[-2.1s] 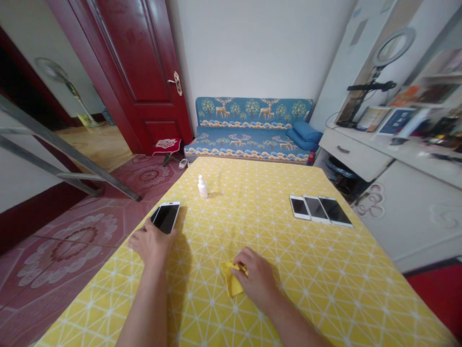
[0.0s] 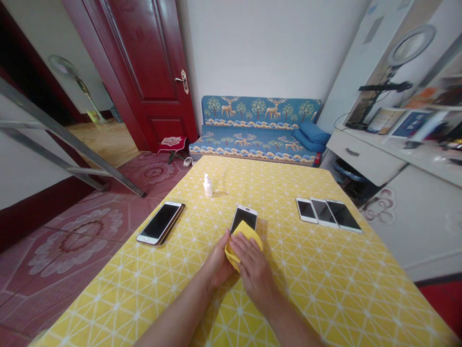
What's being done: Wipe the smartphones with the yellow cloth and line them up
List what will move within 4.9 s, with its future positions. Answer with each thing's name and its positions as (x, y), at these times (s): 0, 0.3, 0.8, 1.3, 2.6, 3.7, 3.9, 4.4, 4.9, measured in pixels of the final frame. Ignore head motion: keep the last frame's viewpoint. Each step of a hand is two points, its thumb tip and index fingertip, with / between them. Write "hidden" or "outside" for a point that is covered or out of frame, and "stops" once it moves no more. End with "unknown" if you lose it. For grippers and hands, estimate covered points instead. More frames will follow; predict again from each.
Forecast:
yellow cloth: (243, 241) (251, 242) (265, 240) (241, 267) (274, 236) (241, 255) (249, 253) (264, 245) (241, 253)
white smartphone with pink back: (242, 229) (248, 244) (257, 256) hidden (259, 267) (229, 227) (231, 227) (241, 231) (234, 229)
left hand: (231, 229)/(251, 239) (241, 236)/(256, 241) (246, 242)/(269, 261) unknown
right hand: (240, 260)/(229, 243) (256, 244)/(257, 222) (272, 238)/(275, 218) (242, 258)/(234, 237) (282, 231)/(276, 245) (233, 255)/(242, 273) (242, 247)/(243, 265) (252, 248)/(250, 249) (240, 258)/(238, 243)

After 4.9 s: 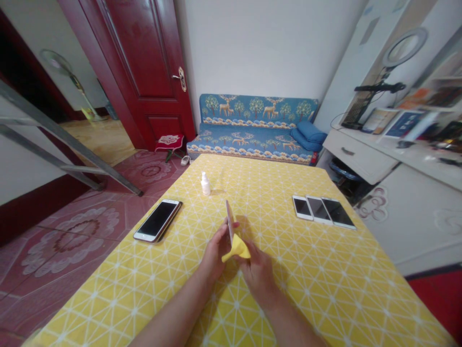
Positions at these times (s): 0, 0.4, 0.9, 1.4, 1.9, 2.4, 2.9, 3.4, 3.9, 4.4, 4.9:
yellow cloth: (238, 250) (240, 238) (245, 229) (228, 246) (231, 261) (241, 263) (241, 263) (241, 263) (233, 256) (233, 255) (235, 248)
white smartphone with pink back: (230, 226) (233, 238) (236, 243) (242, 239) (208, 227) (261, 238) (351, 259) (350, 248) (358, 254) stops
white smartphone in reddish-brown case: (157, 220) (157, 220) (157, 220) (157, 220) (157, 220) (157, 220) (157, 220) (157, 220) (157, 220) (165, 217) (217, 218)
left hand: (227, 225)/(237, 223) (229, 226)/(243, 228) (234, 231)/(249, 230) (239, 234)/(256, 236) (195, 220)/(217, 219) (241, 236)/(235, 217) (242, 239)/(244, 227) (242, 239)/(245, 230) (196, 216)/(194, 207) (174, 222)/(149, 216) (221, 224)/(220, 224)
right hand: (236, 254)/(234, 240) (245, 245)/(245, 231) (234, 254)/(234, 230) (227, 255)/(228, 229) (234, 261)/(229, 261) (271, 238)/(271, 226) (339, 265)/(356, 258) (335, 251)/(340, 242) (221, 286)/(218, 257) (228, 278)/(222, 256) (242, 260)/(233, 256)

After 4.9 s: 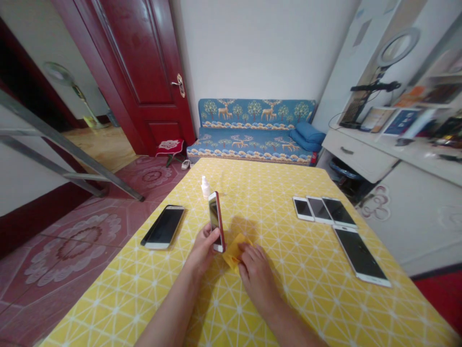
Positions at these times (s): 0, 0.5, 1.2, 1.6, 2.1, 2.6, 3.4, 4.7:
yellow cloth: (237, 252) (271, 237) (244, 239) (252, 238) (239, 243) (266, 228) (251, 238) (235, 252)
white smartphone in reddish-brown case: (217, 222) (236, 233) (241, 241) (248, 262) (247, 238) (255, 263) (241, 235) (245, 240)
left hand: (221, 228)/(221, 228) (229, 229)/(242, 231) (225, 229)/(248, 232) (239, 243)/(256, 241) (226, 235)/(251, 243) (251, 257)/(259, 241) (234, 236)/(243, 229) (237, 242)/(250, 240)
right hand: (244, 264)/(235, 260) (282, 238)/(278, 236) (244, 254)/(239, 233) (254, 244)/(258, 221) (234, 264)/(225, 243) (269, 234)/(262, 229) (253, 246)/(249, 247) (240, 265)/(231, 250)

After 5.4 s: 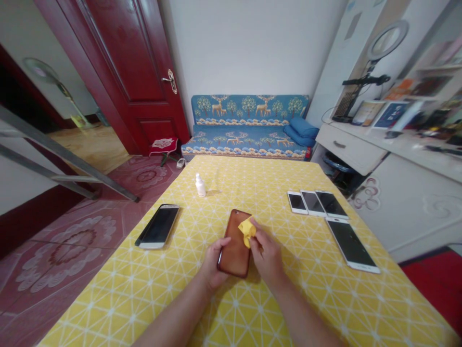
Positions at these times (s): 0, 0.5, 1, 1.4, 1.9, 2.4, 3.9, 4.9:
yellow cloth: (247, 229) (219, 257) (235, 286) (235, 286) (235, 286) (235, 286) (229, 269) (271, 235)
white smartphone in reddish-brown case: (236, 243) (223, 234) (231, 227) (277, 234) (303, 236) (324, 240) stops
gold smartphone: (160, 227) (160, 227) (160, 227) (160, 227) (160, 227) (160, 227) (168, 223) (225, 234)
left hand: (231, 239)/(240, 234) (219, 228)/(233, 224) (229, 232)/(225, 215) (245, 248)/(245, 226) (244, 246)/(249, 237) (244, 246)/(250, 239) (179, 228)/(155, 214) (218, 224)/(236, 224)
right hand: (253, 239)/(245, 229) (233, 260)/(220, 259) (234, 254)/(243, 229) (290, 239)/(288, 229) (283, 250)/(285, 234) (293, 243)/(309, 232) (230, 270)/(226, 268) (277, 232)/(269, 229)

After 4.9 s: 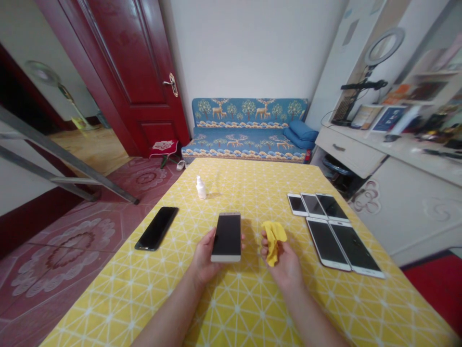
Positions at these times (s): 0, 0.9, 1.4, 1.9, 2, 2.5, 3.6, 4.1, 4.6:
yellow cloth: (273, 239) (245, 246) (243, 242) (240, 242) (234, 250) (236, 250) (238, 247) (219, 260) (256, 233)
gold smartphone: (227, 237) (236, 247) (242, 244) (246, 253) (240, 243) (219, 235) (223, 235) (225, 238) hidden
left hand: (219, 227)/(237, 227) (226, 231)/(245, 241) (228, 238)/(251, 246) (229, 240)/(250, 242) (220, 236)/(247, 242) (209, 228)/(228, 228) (223, 232)/(227, 229) (211, 228)/(238, 226) unknown
right hand: (278, 236)/(271, 232) (239, 264)/(239, 240) (232, 259)/(236, 233) (236, 258)/(234, 234) (229, 268)/(225, 240) (232, 265)/(226, 240) (236, 265)/(228, 248) (218, 277)/(213, 247) (250, 244)/(242, 249)

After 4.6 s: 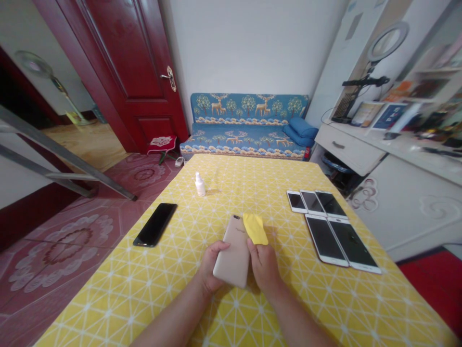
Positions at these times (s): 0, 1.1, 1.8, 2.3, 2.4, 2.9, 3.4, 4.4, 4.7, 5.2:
yellow cloth: (255, 229) (232, 288) (232, 288) (232, 288) (232, 288) (234, 284) (264, 236) (244, 234) (262, 221) (232, 248)
gold smartphone: hidden (251, 239) (300, 234) stops
black smartphone: (155, 224) (155, 224) (155, 224) (157, 223) (161, 220) (204, 226) (220, 226) (244, 245) (250, 262) (231, 297)
right hand: (249, 241)/(241, 245) (246, 256)/(245, 231) (281, 236)/(279, 221) (229, 305)/(225, 253) (232, 296)/(228, 249) (239, 265)/(242, 269) (280, 231)/(279, 233) (247, 245)/(243, 225) (262, 234)/(262, 214) (234, 261)/(222, 244)

